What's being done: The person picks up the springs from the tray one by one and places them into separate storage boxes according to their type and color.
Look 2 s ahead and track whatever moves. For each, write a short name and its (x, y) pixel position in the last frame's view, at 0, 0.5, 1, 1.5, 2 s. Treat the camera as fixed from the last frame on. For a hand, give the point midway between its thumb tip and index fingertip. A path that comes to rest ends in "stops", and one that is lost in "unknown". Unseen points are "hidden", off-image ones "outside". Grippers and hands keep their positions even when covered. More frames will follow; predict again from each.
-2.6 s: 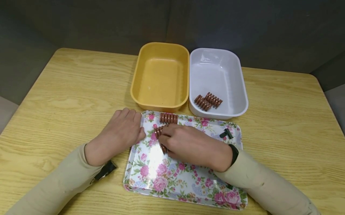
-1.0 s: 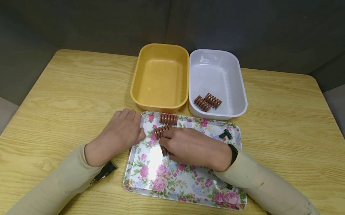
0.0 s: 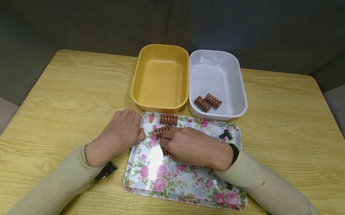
copper-brown coil spring: (168, 150) (168, 149) (170, 147) (172, 144) (175, 139)
right hand: (172, 148) (172, 147) (172, 145) (172, 142) (177, 138)

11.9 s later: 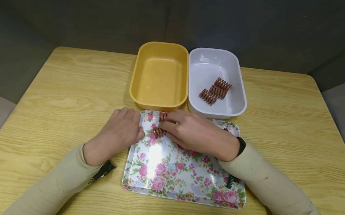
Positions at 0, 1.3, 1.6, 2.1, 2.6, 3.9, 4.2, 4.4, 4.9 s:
copper-brown coil spring: (161, 132) (161, 133) (162, 134) (162, 137) (163, 140) (165, 143) stops
right hand: (168, 130) (164, 132) (165, 131) (165, 134) (166, 136) (167, 141) stops

